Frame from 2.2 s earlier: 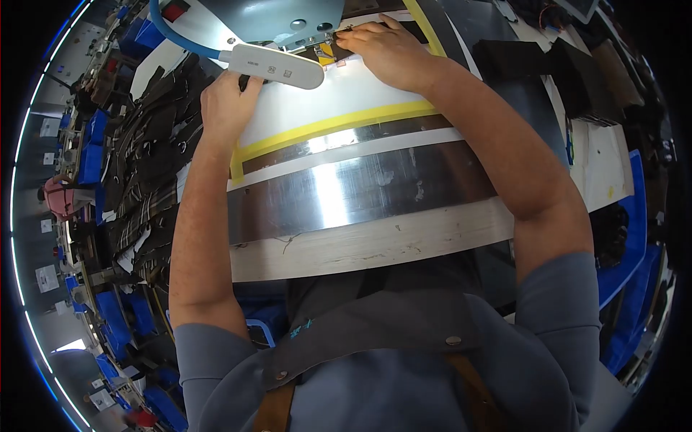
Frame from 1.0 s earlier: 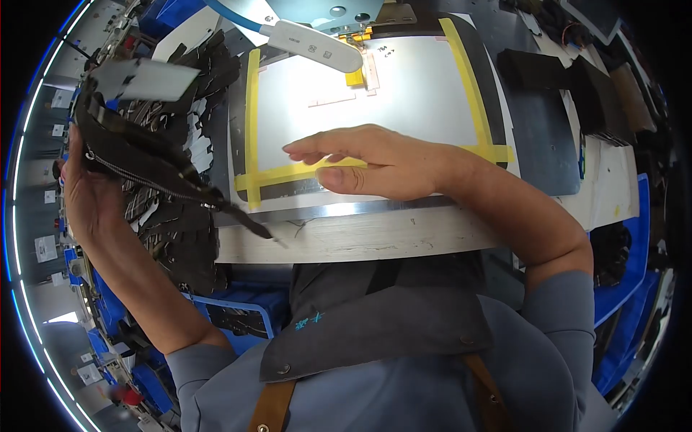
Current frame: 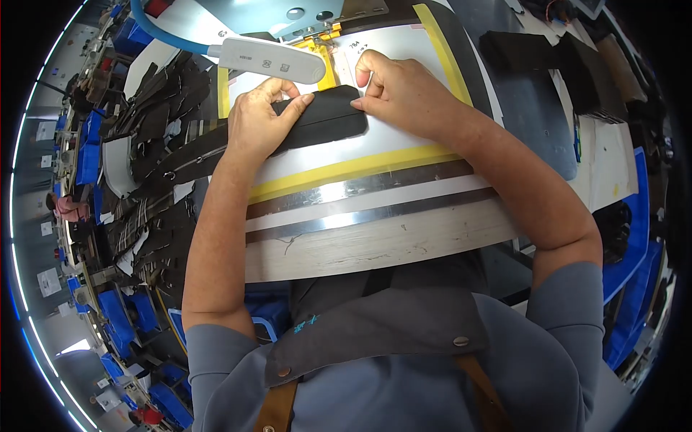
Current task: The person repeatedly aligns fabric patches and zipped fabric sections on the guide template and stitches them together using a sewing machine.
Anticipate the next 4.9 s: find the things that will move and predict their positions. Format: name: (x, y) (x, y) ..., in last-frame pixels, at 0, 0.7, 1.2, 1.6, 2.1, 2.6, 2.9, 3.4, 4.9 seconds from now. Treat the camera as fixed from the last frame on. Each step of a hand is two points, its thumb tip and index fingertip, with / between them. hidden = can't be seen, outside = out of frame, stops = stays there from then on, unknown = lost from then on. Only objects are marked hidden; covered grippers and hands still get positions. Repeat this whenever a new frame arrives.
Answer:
black zippered fabric strip with pale lining: (200, 154) (192, 134) (202, 128) (198, 130) (200, 127) (199, 126) (199, 125) (197, 128) (166, 160)
left hand: (309, 98)/(293, 99) (280, 73)/(274, 66) (314, 92)/(315, 72) (316, 97)/(315, 77) (318, 95)/(317, 72) (319, 95)/(319, 71) (312, 89)/(312, 70) (299, 86)/(302, 80) (233, 117)/(221, 98)
right hand: (357, 104)/(362, 87) (349, 76)/(344, 59) (351, 80)/(345, 63) (349, 80)/(343, 55) (354, 73)/(347, 65) (368, 70)/(353, 70) (371, 72)/(350, 70) (373, 71)/(354, 70) (422, 53)/(423, 45)

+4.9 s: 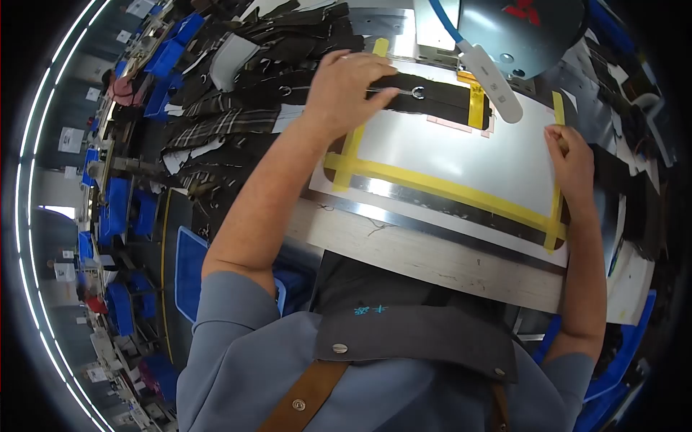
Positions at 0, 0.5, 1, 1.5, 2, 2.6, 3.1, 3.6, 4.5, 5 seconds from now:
black zippered fabric strip with pale lining: (303, 89) (304, 73) (356, 73) (407, 173) (386, 174) (401, 120) (422, 110) (468, 135) (471, 136) (462, 143)
left hand: (392, 94)/(387, 71) (260, 50)/(265, 54) (309, 68)/(354, 58) (384, 136)/(391, 116) (392, 145)/(397, 137) (373, 116)/(345, 75) (472, 173)/(477, 158) (472, 140)/(471, 124) (490, 154)/(490, 149) (486, 93)/(473, 84)
right hand: (549, 136)/(551, 129) (472, 209)/(468, 208) (488, 148)/(442, 117) (483, 143)/(475, 110) (449, 153)/(449, 132) (526, 129)/(516, 119) (547, 127)/(544, 95) (526, 129)/(504, 112) (522, 125)/(508, 109) (520, 132)/(509, 118)

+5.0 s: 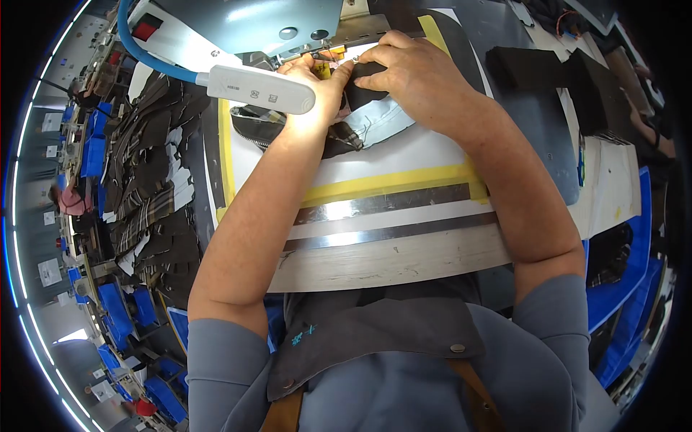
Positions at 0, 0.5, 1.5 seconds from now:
left hand: (339, 64)/(323, 62) (293, 88)/(291, 82) (365, 137)/(328, 79)
right hand: (383, 86)/(362, 80) (372, 93)/(347, 83) (366, 86)/(344, 82)

